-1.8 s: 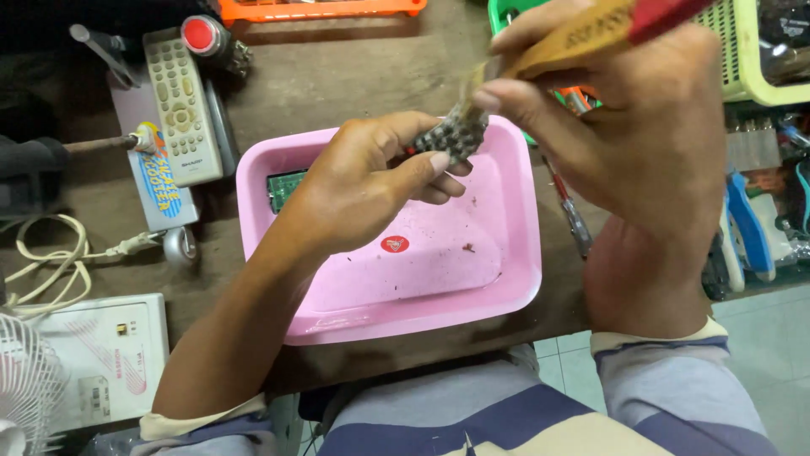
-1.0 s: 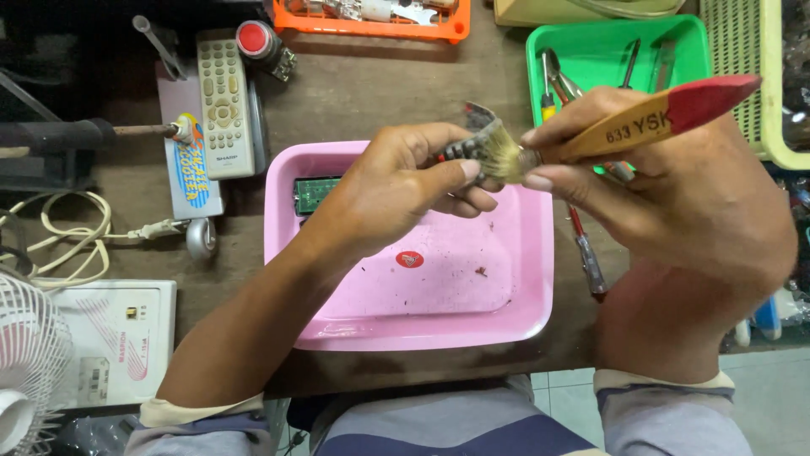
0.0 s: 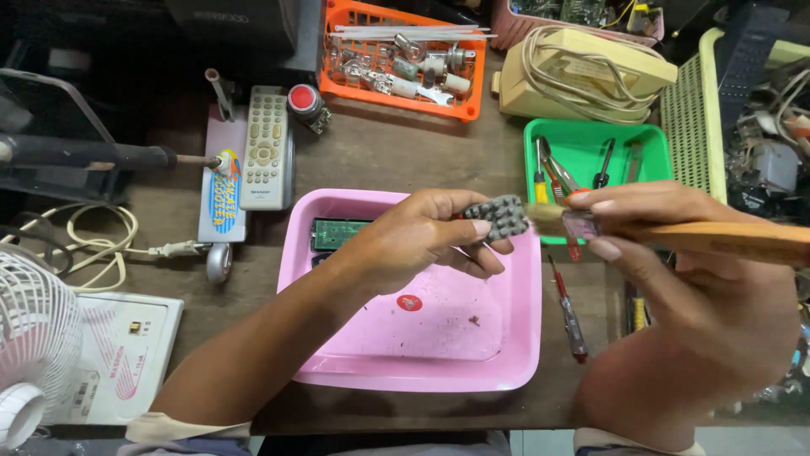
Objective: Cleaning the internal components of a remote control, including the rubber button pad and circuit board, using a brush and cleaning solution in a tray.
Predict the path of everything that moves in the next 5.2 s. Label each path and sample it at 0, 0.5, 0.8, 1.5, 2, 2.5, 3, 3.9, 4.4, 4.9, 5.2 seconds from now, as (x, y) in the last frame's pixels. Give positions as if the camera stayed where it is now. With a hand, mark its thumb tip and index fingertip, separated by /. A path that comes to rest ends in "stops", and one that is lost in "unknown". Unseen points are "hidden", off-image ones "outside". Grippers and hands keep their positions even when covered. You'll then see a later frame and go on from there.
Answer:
wooden paintbrush with red-tipped handle: (664, 236) (641, 241) (625, 249) (616, 206) (614, 215) (638, 169) (587, 192) (595, 178) (593, 188) (638, 222) (583, 212)
grey rubber button pad: (496, 218) (500, 225) (507, 220) (496, 234) (492, 235) (501, 236) (504, 236) (499, 232) (509, 238) (509, 225) (507, 226)
left hand: (485, 227)/(510, 225) (491, 233)/(519, 231) (490, 229)/(516, 228) (499, 247)/(519, 246) (499, 245)/(518, 244) (500, 251)/(519, 237) (501, 254)/(512, 241) (499, 251)/(512, 235) (500, 254)/(522, 230) (502, 218)/(528, 228) (499, 222)/(524, 240)
right hand: (599, 243)/(600, 213) (580, 266)/(559, 240) (582, 284)/(562, 268) (551, 234)/(559, 220) (541, 244)/(547, 214) (573, 181)/(597, 169) (524, 208)/(551, 199) (538, 188)/(563, 185) (529, 203)/(555, 196) (549, 235)/(571, 219) (529, 232)/(550, 209)

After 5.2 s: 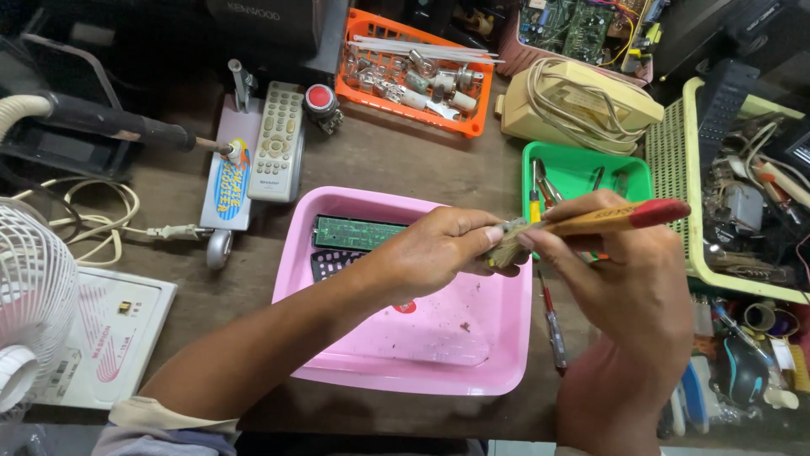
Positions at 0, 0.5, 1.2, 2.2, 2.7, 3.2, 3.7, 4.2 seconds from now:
wooden paintbrush with red-tipped handle: (580, 225) (580, 237) (648, 234) (546, 218) (583, 209) (611, 208) (589, 247) (498, 380)
grey rubber button pad: (506, 236) (503, 234) (505, 232) (507, 229) (527, 214) (483, 228) (419, 299) (435, 309)
left hand: (499, 231)/(521, 250) (495, 228)/(517, 243) (492, 225)/(516, 232) (492, 214)/(515, 224) (480, 189)/(475, 219) (494, 196)/(527, 194) (409, 248)/(453, 251) (422, 268)/(460, 253)
right hand: (529, 240)/(549, 220) (520, 254)/(533, 243) (574, 243)/(586, 228) (561, 244)/(547, 236) (546, 217)/(576, 245) (572, 212)/(531, 203) (535, 254)/(527, 234) (464, 385)/(450, 355)

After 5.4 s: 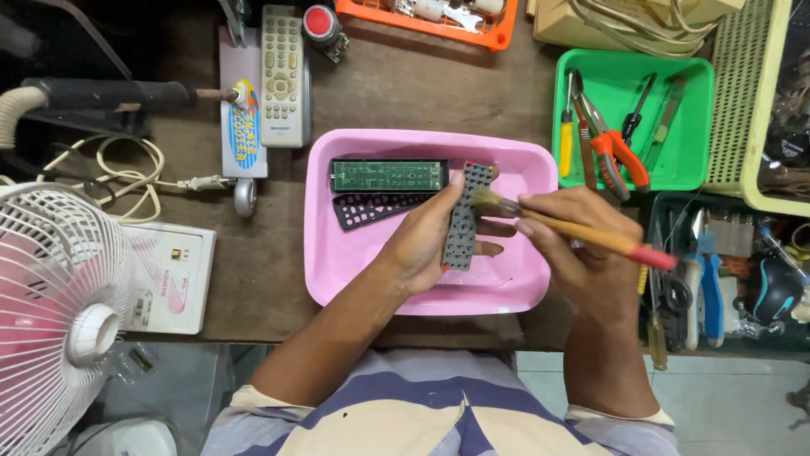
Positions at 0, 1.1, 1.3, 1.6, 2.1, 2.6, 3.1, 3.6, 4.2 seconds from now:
wooden paintbrush with red-tipped handle: (567, 227) (543, 256) (486, 298) (478, 323) (558, 311) (552, 279) (563, 262) (494, 312) (493, 321)
grey rubber button pad: (466, 218) (429, 240) (408, 232) (417, 239) (441, 257) (448, 266) (451, 269) (446, 250) (443, 244)
left hand: (459, 176)/(498, 178) (438, 230)/(460, 217) (417, 216)/(437, 208) (409, 213)/(440, 210) (426, 227)/(462, 236) (442, 234)/(472, 229) (448, 240)/(478, 239) (440, 221)/(466, 229) (433, 213)/(464, 223)
right hand: (520, 223)/(517, 197) (514, 245)/(512, 226) (458, 289)/(461, 262) (450, 313)/(448, 291) (524, 307)/(521, 286) (515, 259)/(523, 244) (527, 239)/(535, 228) (459, 294)/(457, 278) (457, 308)/(453, 294)

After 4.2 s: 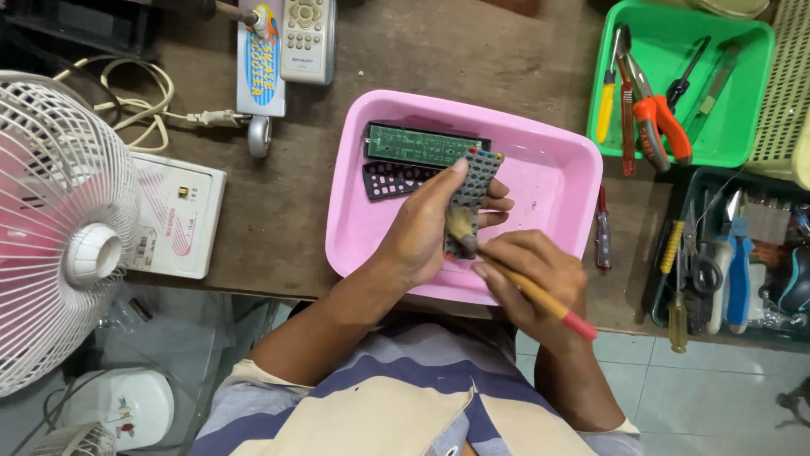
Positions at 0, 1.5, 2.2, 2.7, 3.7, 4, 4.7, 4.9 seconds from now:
wooden paintbrush with red-tipped handle: (519, 280) (543, 222) (555, 220) (559, 219) stops
grey rubber button pad: (468, 198) (505, 203) (500, 208) (498, 218) stops
left hand: (461, 162)/(493, 177) (511, 219)/(510, 204) (498, 214)/(492, 208) (486, 212)/(494, 219) (489, 209)/(500, 211) (494, 215)/(505, 215) (499, 211)/(510, 219) (505, 212)/(515, 217)
right hand: (480, 265)/(478, 249) (513, 217)/(505, 229) (517, 219)/(515, 221) (521, 223)/(517, 228) (518, 222)/(516, 226) (518, 220)/(516, 224) (519, 228)/(515, 223) (523, 226)/(516, 220)

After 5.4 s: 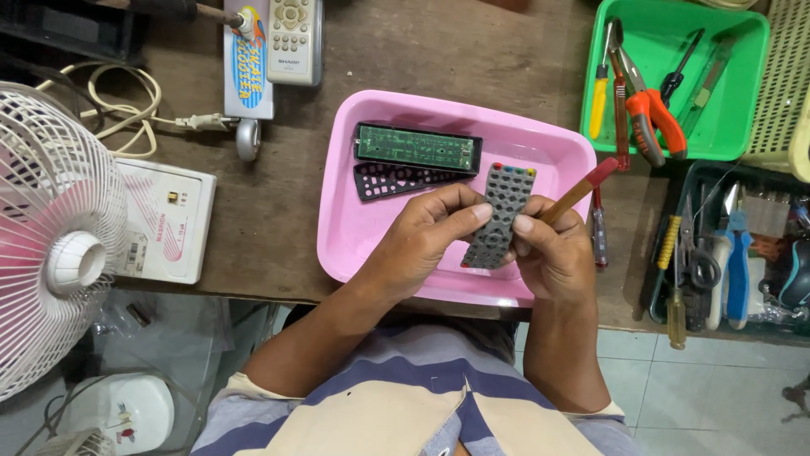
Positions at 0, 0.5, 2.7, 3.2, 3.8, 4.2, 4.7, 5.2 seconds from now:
wooden paintbrush with red-tipped handle: (557, 210) (696, 418) (642, 215) (639, 213) (644, 218) (605, 203) (584, 204) (575, 192)
grey rubber button pad: (499, 215) (489, 209) (503, 202) (503, 202) (519, 204) (518, 218) (519, 219) (489, 189)
left hand: (497, 212)/(506, 217) (477, 199)/(475, 210) unknown
right hand: (519, 220)/(514, 217) outside/(624, 411) (607, 207)/(605, 217) (607, 206)/(604, 216) (614, 210)/(601, 221) (571, 204)/(567, 205) (542, 211)/(547, 214) (537, 201)/(524, 199)

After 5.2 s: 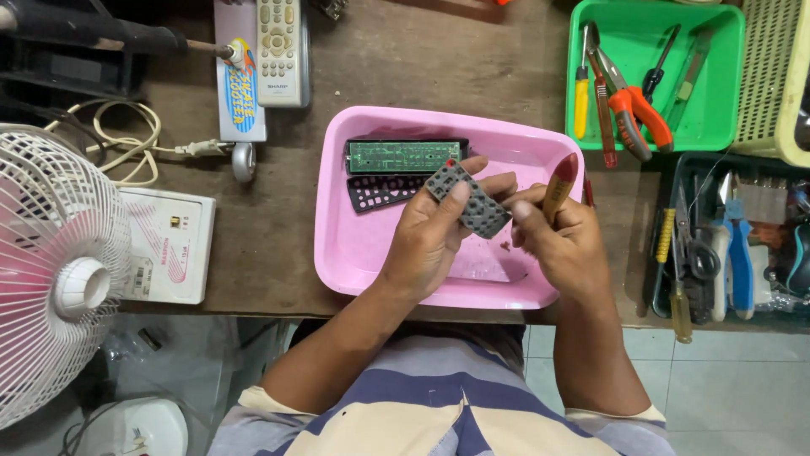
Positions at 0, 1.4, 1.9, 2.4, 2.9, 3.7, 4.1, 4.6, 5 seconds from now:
wooden paintbrush with red-tipped handle: (556, 196) (545, 233) (520, 222) (554, 205) (593, 201) (548, 199) (538, 210) (579, 191) (586, 133)
grey rubber button pad: (468, 199) (471, 216) (459, 225) (454, 230) (458, 232) (459, 241) (458, 238) (458, 233) (444, 191)
left hand: (465, 185)/(481, 155) (440, 183)/(474, 166) (433, 181)/(468, 166) (477, 214)/(476, 188) (418, 177)/(476, 175) (432, 180)/(493, 190) (434, 180)/(484, 183) (445, 182)/(484, 175) (439, 129)/(487, 133)
right hand: (520, 207)/(508, 206) (499, 224)/(499, 208) (483, 221)/(480, 202) (521, 223)/(528, 187) (544, 208)/(559, 200) (504, 188)/(522, 183) (498, 197)/(517, 194) (532, 177)/(550, 172) (549, 139)/(549, 146)

